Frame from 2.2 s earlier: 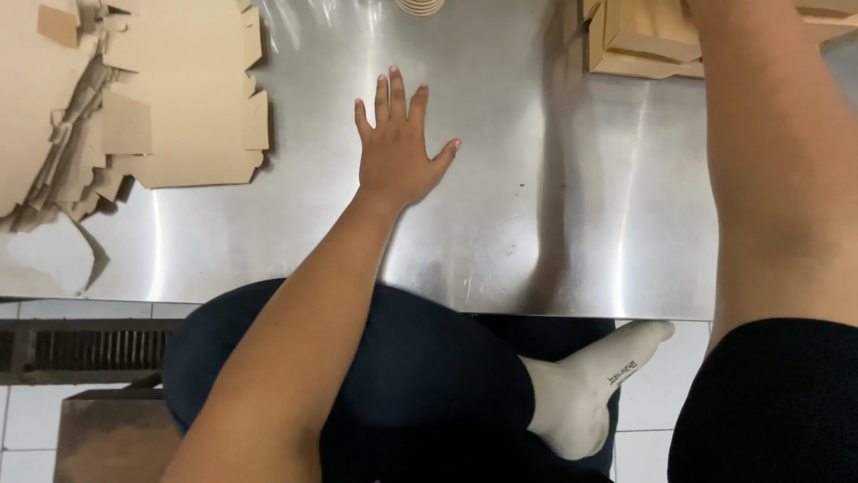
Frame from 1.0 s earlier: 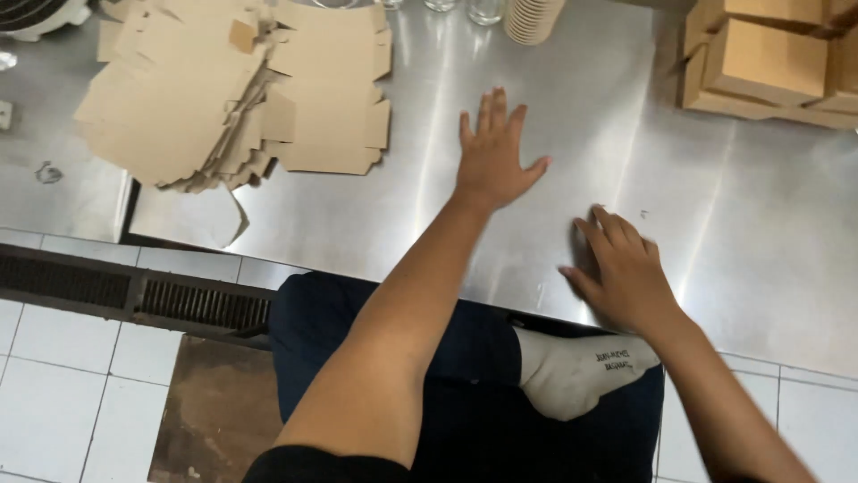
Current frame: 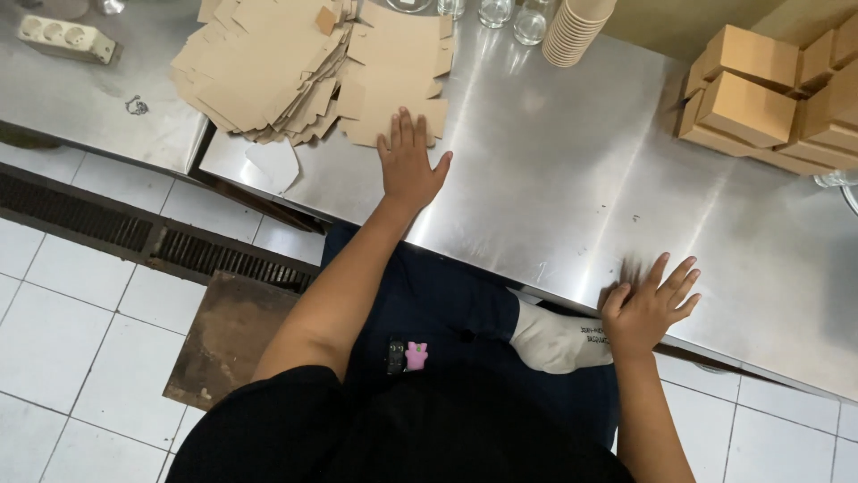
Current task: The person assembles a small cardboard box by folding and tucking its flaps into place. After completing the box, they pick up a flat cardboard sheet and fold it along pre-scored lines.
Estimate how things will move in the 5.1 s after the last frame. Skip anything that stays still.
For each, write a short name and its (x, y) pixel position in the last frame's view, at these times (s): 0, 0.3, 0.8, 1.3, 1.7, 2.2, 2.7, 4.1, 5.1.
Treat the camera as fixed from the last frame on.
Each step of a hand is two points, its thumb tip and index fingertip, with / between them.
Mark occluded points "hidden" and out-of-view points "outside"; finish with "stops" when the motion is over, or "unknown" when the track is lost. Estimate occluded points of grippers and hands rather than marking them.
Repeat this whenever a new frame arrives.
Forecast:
flat die-cut cardboard box sheet: (395, 75) (469, 169) (500, 194) (519, 209) (526, 204) (531, 207) (526, 210) (517, 177) (518, 178)
left hand: (451, 153)/(422, 116) (515, 260)/(506, 215) (477, 244)/(471, 200) (496, 258)/(498, 214) (510, 293)/(500, 237) (490, 291)/(506, 245) (498, 283)/(506, 257) (525, 270)/(548, 225) (526, 268)/(547, 224)
right hand: (626, 287)/(663, 255) (623, 284)/(663, 250) (627, 282)/(669, 252) (624, 283)/(647, 253) (625, 280)/(646, 247) (623, 278)/(651, 247) (561, 295)/(579, 252) (579, 196)/(620, 176) (596, 185)/(619, 178)

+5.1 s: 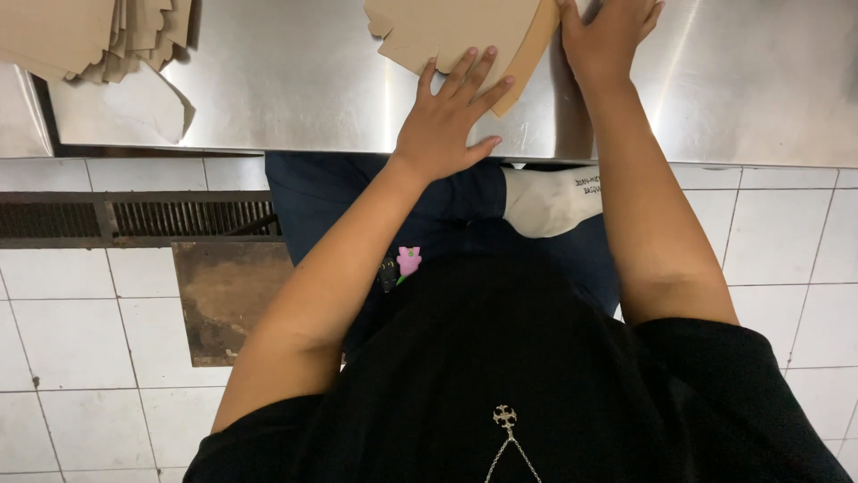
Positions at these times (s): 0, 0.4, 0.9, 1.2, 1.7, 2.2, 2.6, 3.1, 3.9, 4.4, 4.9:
flat die-cut cardboard box sheet: (463, 16) (462, 14) (463, 7) (460, 15) (461, 12) (462, 21) (462, 77) stops
left hand: (500, 138)/(513, 75) (501, 135)/(514, 74) (547, 143)/(545, 94) (568, 358)/(656, 200) (590, 438)/(669, 314) (506, 127)/(498, 65) (517, 106)/(517, 86) (513, 55)/(530, 1) (512, 55)/(529, 1) (517, 56)/outside (512, 58)/outside
right hand: outside (518, 69)/(555, 41) (516, 75)/(528, 41) (515, 73)/(528, 44) (517, 74)/(530, 45) (529, 92)/(528, 50) (535, 66)/(529, 17) (519, 100)/(534, 44) (528, 124)/(557, 73) (512, 52)/(531, 4) (536, 100)/(548, 54)

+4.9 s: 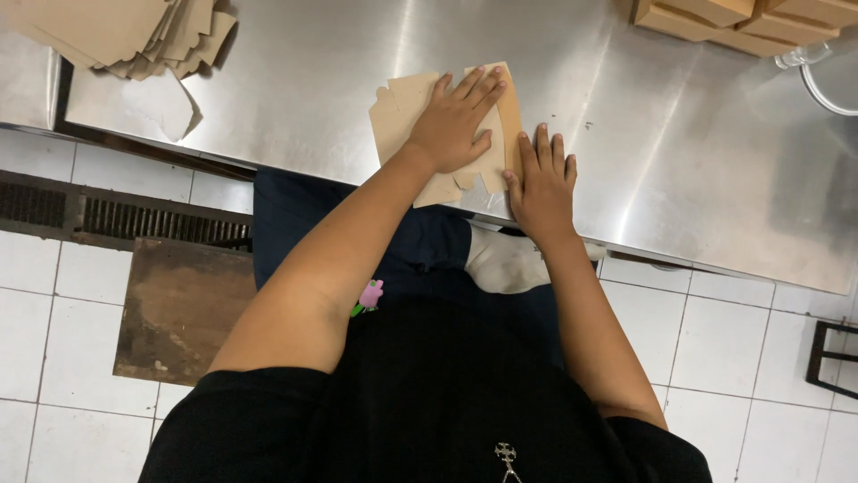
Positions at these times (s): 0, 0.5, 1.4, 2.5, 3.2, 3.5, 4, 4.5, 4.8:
right hand: (507, 169)/(522, 135) (511, 175)/(523, 142) (510, 160)/(519, 127) (494, 113)/(512, 86) (512, 190)/(526, 155) (506, 192)/(527, 155) (497, 124)/(514, 90) (505, 146)/(518, 112) (510, 183)/(524, 147)

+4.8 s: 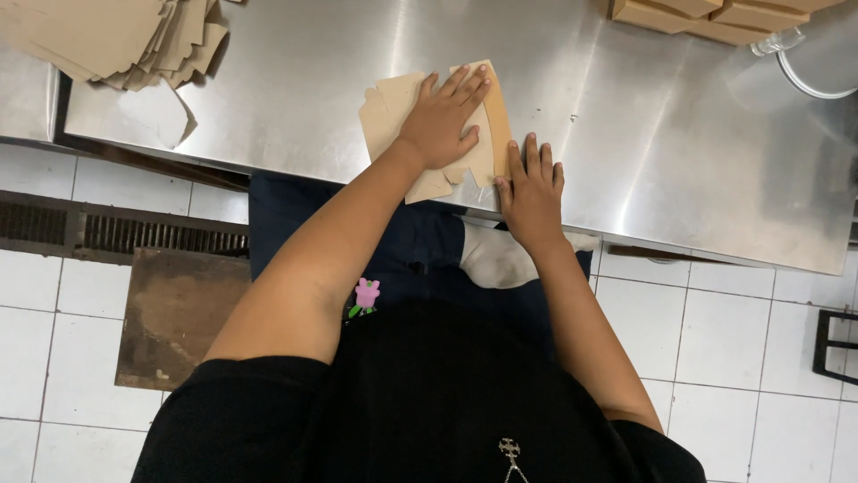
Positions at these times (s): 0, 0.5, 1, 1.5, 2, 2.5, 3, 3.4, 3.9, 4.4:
flat die-cut cardboard box sheet: (434, 131) (433, 130) (434, 129) (435, 126) (437, 126) (438, 125) (444, 123) (435, 109) (439, 102) (474, 87)
left hand: (479, 127)/(489, 82) (478, 126)/(489, 82) (482, 129)/(491, 79) (481, 126)/(492, 78) (481, 125)/(491, 79) (479, 131)/(487, 108) (474, 146)/(514, 111) (468, 144)/(500, 143) (466, 149)/(496, 152) (426, 154)/(446, 143)
right hand: (500, 177)/(512, 142) (502, 162)/(509, 131) (489, 105)/(498, 77) (510, 164)/(511, 133) (615, 166)/(595, 148) (613, 170)/(594, 150) (605, 170)/(583, 151) (487, 218)/(485, 205) (475, 216)/(478, 181) (445, 202)/(471, 161)

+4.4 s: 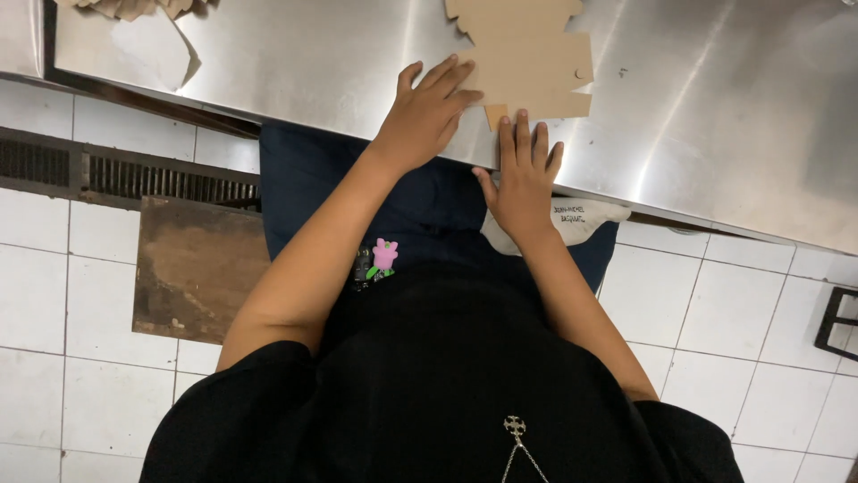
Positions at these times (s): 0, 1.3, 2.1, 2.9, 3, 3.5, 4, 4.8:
flat die-cut cardboard box sheet: (517, 32) (519, 14) (521, 11) (523, 16) (522, 17) (521, 14) (524, 15) (510, 36)
left hand: (456, 110)/(479, 98) (463, 106)/(479, 72) (465, 105)/(488, 76) (467, 104)/(488, 80) (467, 103)/(487, 82) (468, 103)/(488, 79) (468, 105)/(488, 82) (472, 91)/(469, 77)
right hand: (473, 164)/(505, 120) (460, 137)/(482, 89) (484, 148)/(490, 112) (497, 157)/(492, 118) (498, 158)/(492, 121) (476, 141)/(490, 103) (472, 134)/(488, 92) (551, 145)/(563, 118)

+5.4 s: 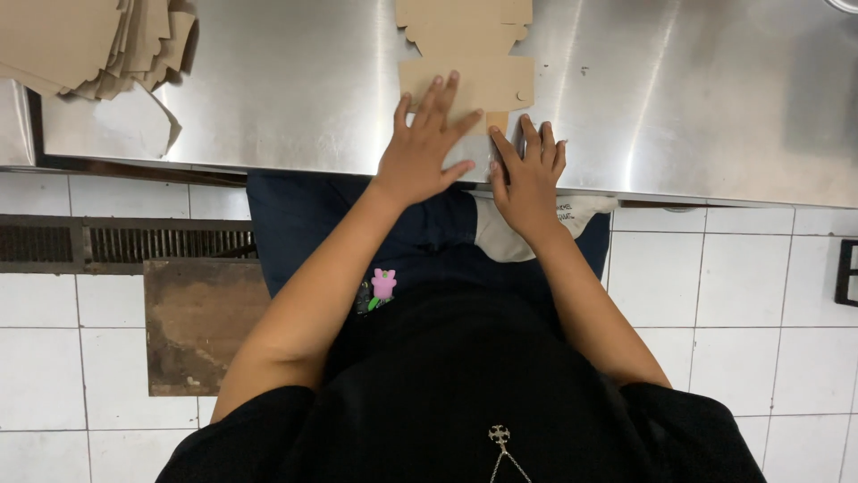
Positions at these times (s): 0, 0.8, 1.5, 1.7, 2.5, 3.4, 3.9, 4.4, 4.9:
left hand: (476, 163)/(481, 109) (493, 168)/(500, 118) stops
right hand: (496, 164)/(493, 130) (493, 157)/(510, 120) (497, 159)/(509, 128) (495, 158)/(511, 123) (494, 162)/(509, 127) (496, 144)/(507, 114) (503, 143)/(508, 109) (517, 166)/(508, 132) (511, 140)/(509, 109)

